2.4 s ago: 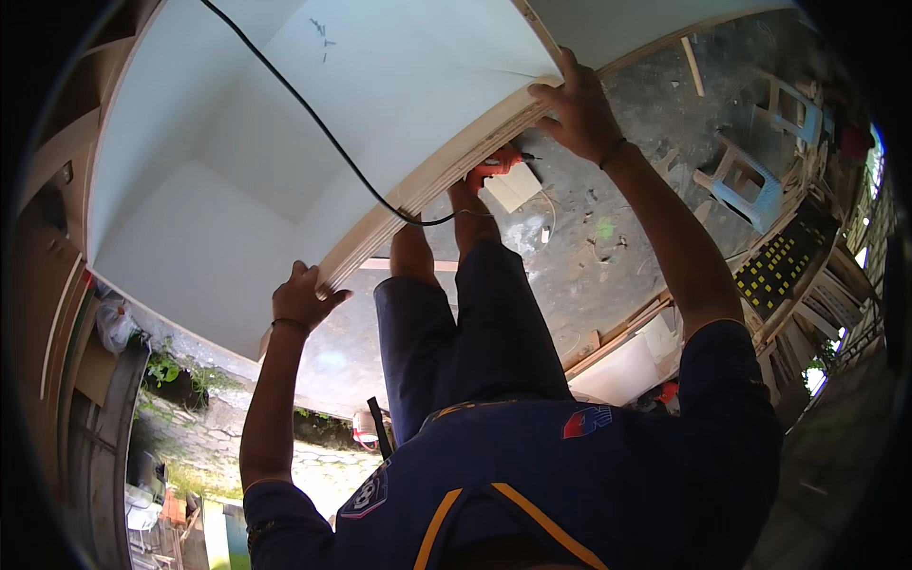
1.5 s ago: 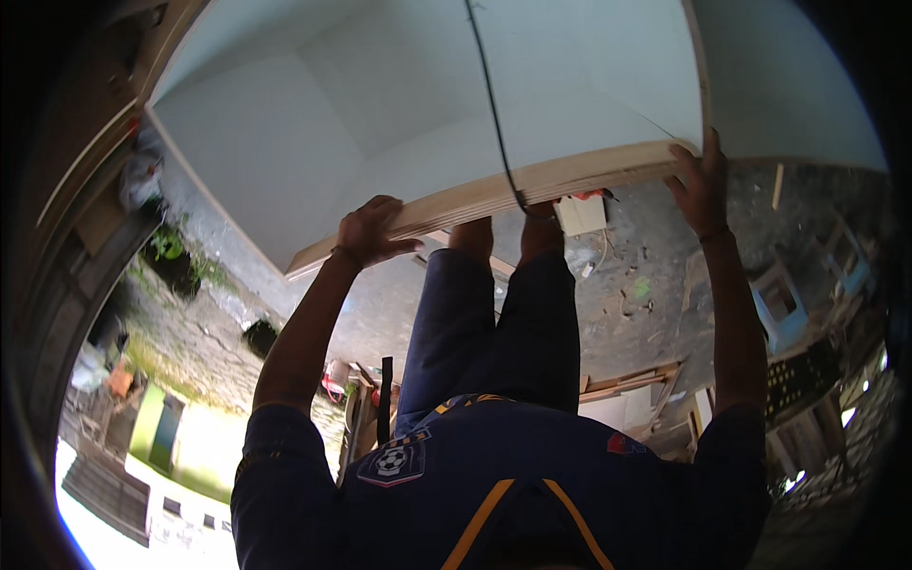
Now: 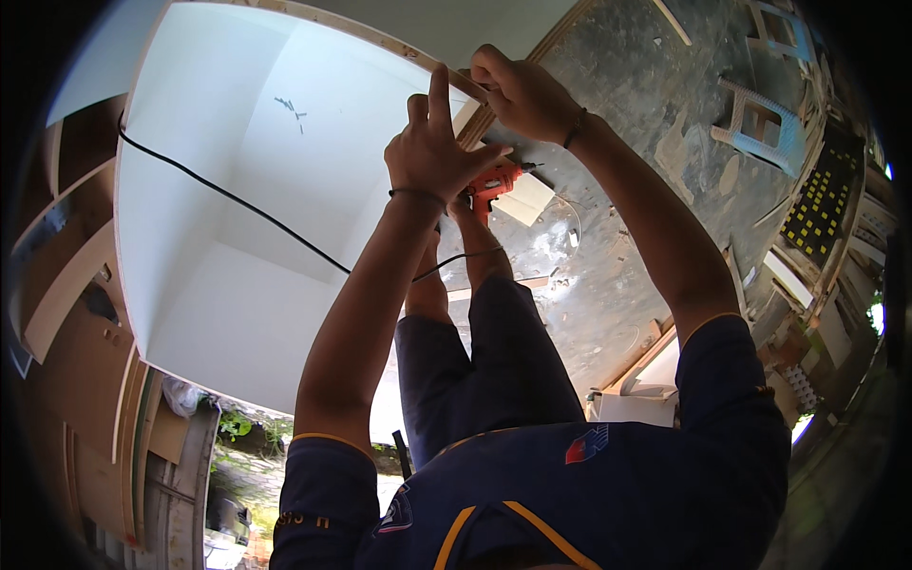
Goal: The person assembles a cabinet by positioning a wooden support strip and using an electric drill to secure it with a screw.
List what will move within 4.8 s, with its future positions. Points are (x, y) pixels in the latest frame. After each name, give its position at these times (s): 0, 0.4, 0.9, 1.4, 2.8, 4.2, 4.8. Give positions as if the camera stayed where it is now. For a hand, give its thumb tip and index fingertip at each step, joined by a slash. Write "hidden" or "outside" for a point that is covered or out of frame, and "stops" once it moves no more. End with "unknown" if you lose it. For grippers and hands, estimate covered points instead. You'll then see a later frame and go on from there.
orange electric drill: (494, 181) (494, 181) (494, 181) (494, 181) (494, 181) (517, 158) (601, 193)
plywood support strip: (472, 125) (470, 122) (395, 232) (390, 256) (403, 223) hidden (374, 163)
left hand: (499, 153)/(439, 76) (484, 128)/(453, 84) (486, 115)/(447, 63) (487, 55)/(444, 75) (449, 121)/(429, 67) (449, 99)/(429, 48) (466, 87)/(439, 31)
right hand: (488, 86)/(481, 67) (480, 87)/(471, 68) (527, 121)/(521, 107) (441, 126)/(437, 118) (514, 172)/(509, 166) (471, 171)/(469, 162) (573, 174)/(573, 162)

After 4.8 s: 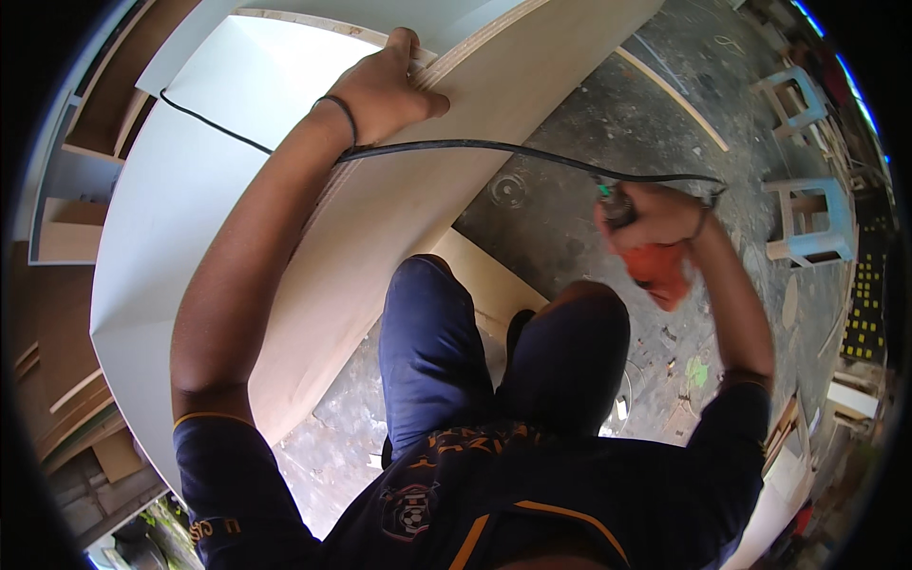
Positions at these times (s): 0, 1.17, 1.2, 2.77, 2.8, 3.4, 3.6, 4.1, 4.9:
orange electric drill: (650, 256) (445, 419) (448, 422) (481, 461) (481, 466) (433, 473) (466, 468) (440, 469) (508, 427)
plywood support strip: (316, 204) hidden hidden (305, 333) (305, 331) hidden hidden hidden hidden
silver screw: hidden hidden hidden hidden hidden (492, 293) (492, 300) (485, 307) (471, 315)
left hand: (433, 106)/(407, 50) (449, 86)/(415, 39) (450, 87)/(415, 40) (563, 94)/(536, 45) (563, 94)/(535, 45) (490, 84)/(456, 26) (487, 84)/(446, 29) (479, 79)/(437, 25) (475, 81)/(434, 28)
right hand: (609, 260)/(608, 246) (479, 328)/(474, 327) (478, 327)/(474, 326) (545, 288)/(542, 276) (544, 290)/(540, 277) (497, 299)/(492, 302) (495, 305)/(491, 308) (494, 316)/(490, 318) (583, 437)/(568, 397)

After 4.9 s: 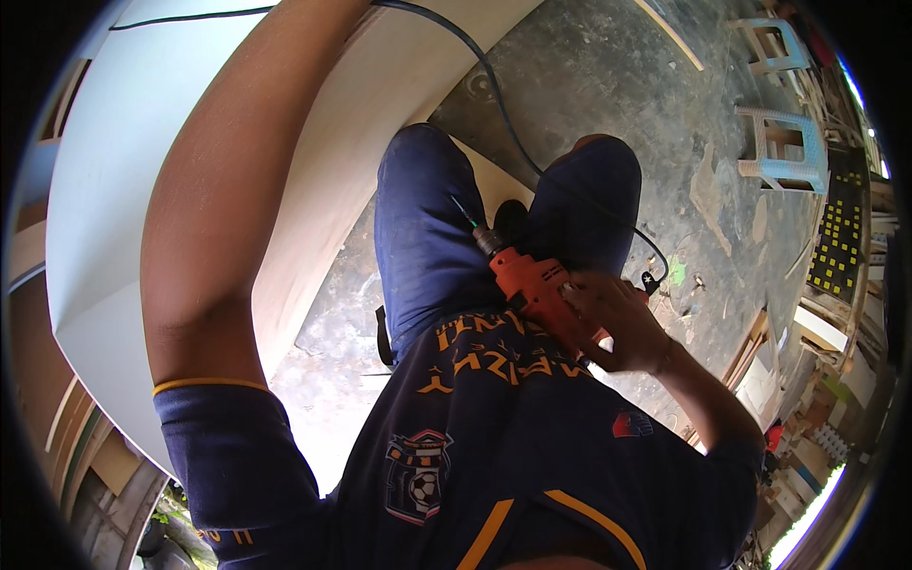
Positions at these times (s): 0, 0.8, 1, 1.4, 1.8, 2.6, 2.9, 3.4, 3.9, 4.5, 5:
orange electric drill: (546, 295) (552, 304) (555, 310) (577, 312) (752, 221) (709, 276) (708, 270) (683, 226) (647, 180) (654, 132) (648, 137)
plywood support strip: hidden hidden hidden (282, 115) (259, 121) hidden hidden (315, 75) stops
silver screw: (456, 202) (457, 202) (452, 202) hidden hidden hidden hidden hidden hidden hidden outside
left hand: outside outside outside outside outside (524, 180)/(517, 177) (515, 176)/(513, 175) (522, 180)/(520, 176) (504, 186)/(499, 177) (535, 70)/(542, 68) outside
right hand: (580, 329)/(565, 285) (579, 338)/(594, 293) (584, 340)/(596, 299) (607, 359)/(618, 305) (709, 326)/(716, 243) (668, 331)/(661, 278) (666, 331)/(662, 276) (659, 294)/(644, 254) (629, 259)/(630, 216) (643, 204)/(641, 157) (655, 214)/(642, 170)

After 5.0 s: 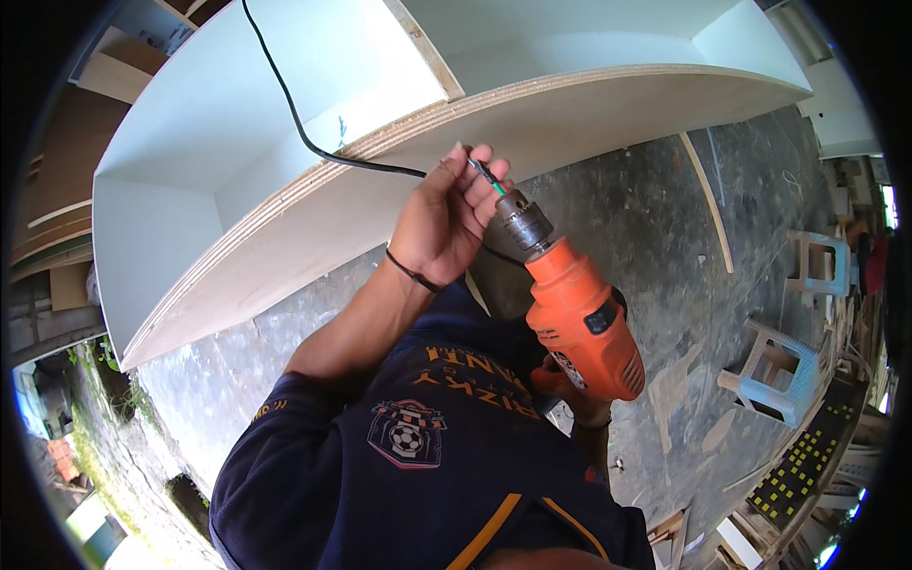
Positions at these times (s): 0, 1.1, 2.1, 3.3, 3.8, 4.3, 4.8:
orange electric drill: (581, 321) (556, 301) (547, 305) (556, 312) (567, 299) (599, 275) (602, 293)
plywood support strip: (271, 205) (271, 205) (271, 205) (271, 205) (271, 205) (273, 221) (307, 206)
silver screw: (467, 154) (468, 126) (461, 135) (484, 137) (494, 142) (510, 139) (516, 146)
left hand: (455, 150)/(467, 152) (482, 144)/(495, 141) (481, 147)/(493, 155) (485, 148)/(499, 158) (456, 186)/(457, 169) (148, 312)/(156, 322) (145, 325)/(152, 334)
right hand: (549, 388)/(558, 347) (542, 361)/(556, 339) (534, 361)/(551, 335) (535, 351)/(558, 321) (546, 343)/(574, 299) (554, 323)/(575, 279) (551, 339)/(572, 294)

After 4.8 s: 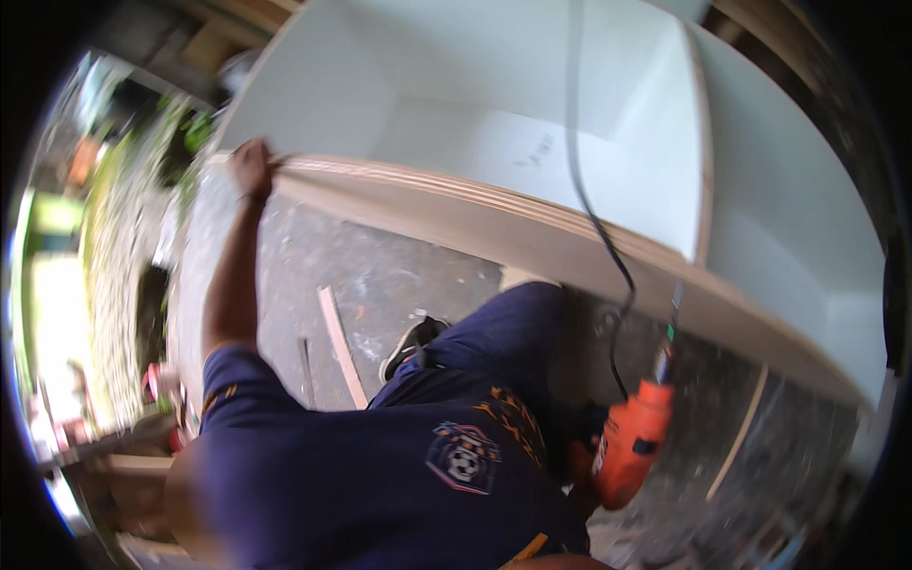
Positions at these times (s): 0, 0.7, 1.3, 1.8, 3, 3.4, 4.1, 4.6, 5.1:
orange electric drill: (633, 442) (598, 449) (598, 453) (597, 441) (538, 472) (533, 473) (531, 454) stops
plywood support strip: (477, 187) (479, 203) (501, 201) (508, 197) (498, 188) (496, 192) (446, 183) (405, 173) (399, 182)
silver screw: (677, 295) (655, 287) (655, 290) (665, 287) (673, 292) stops
left hand: (257, 151)/(255, 163) (307, 140)/(281, 161) (482, 191)/(433, 198) (496, 192)/(422, 200) (483, 216)/(441, 186) (490, 223)/(446, 191) (460, 197)/(418, 188) (311, 145)/(288, 163) (312, 191)/(274, 172)
right hand: (569, 446)/(611, 425) (538, 474)/(584, 451) (548, 466)/(575, 449) (537, 474)/(570, 443) (514, 499)/(527, 476) (518, 525)/(534, 505) (653, 271)/(678, 247) (659, 273)/(682, 249) (650, 276)/(673, 250)

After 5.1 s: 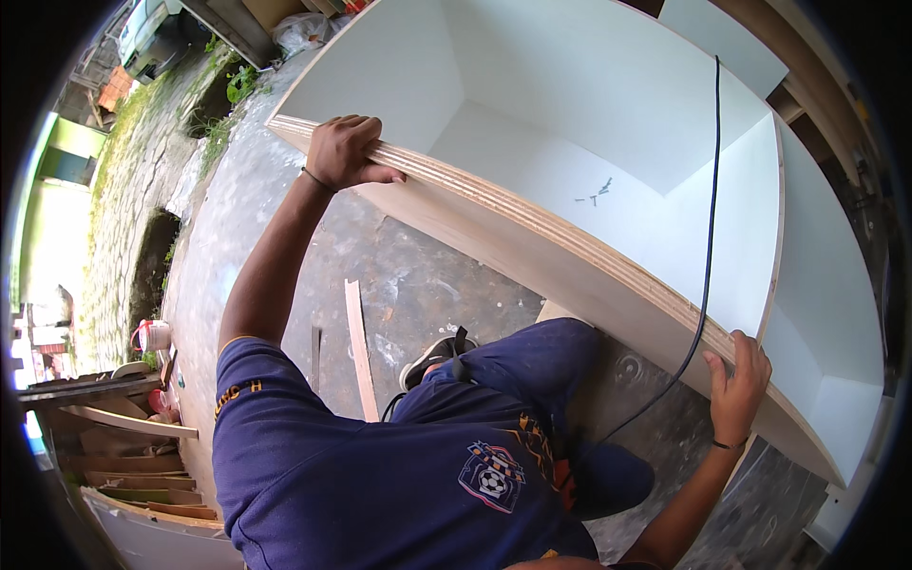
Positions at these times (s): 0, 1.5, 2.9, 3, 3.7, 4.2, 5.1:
orange electric drill: (563, 480) (563, 480) (563, 480) (563, 480) (563, 480) (563, 480) (550, 509)
plywood support strip: (527, 208) (602, 274) (585, 241) (641, 266) (647, 268) (639, 264) (653, 267)
left hand: (410, 180)/(367, 145) (367, 175)/(345, 142) (604, 261)/(625, 128) (664, 332)/(757, 250) (699, 360)/(761, 294) (704, 354)/(756, 301) (714, 340)/(756, 311)
right hand: (714, 357)/(737, 340) (701, 360)/(735, 348) (707, 348)/(739, 336) (708, 348)/(738, 339) (712, 342)/(734, 334) (703, 343)/(732, 334) (507, 540)/(561, 529)

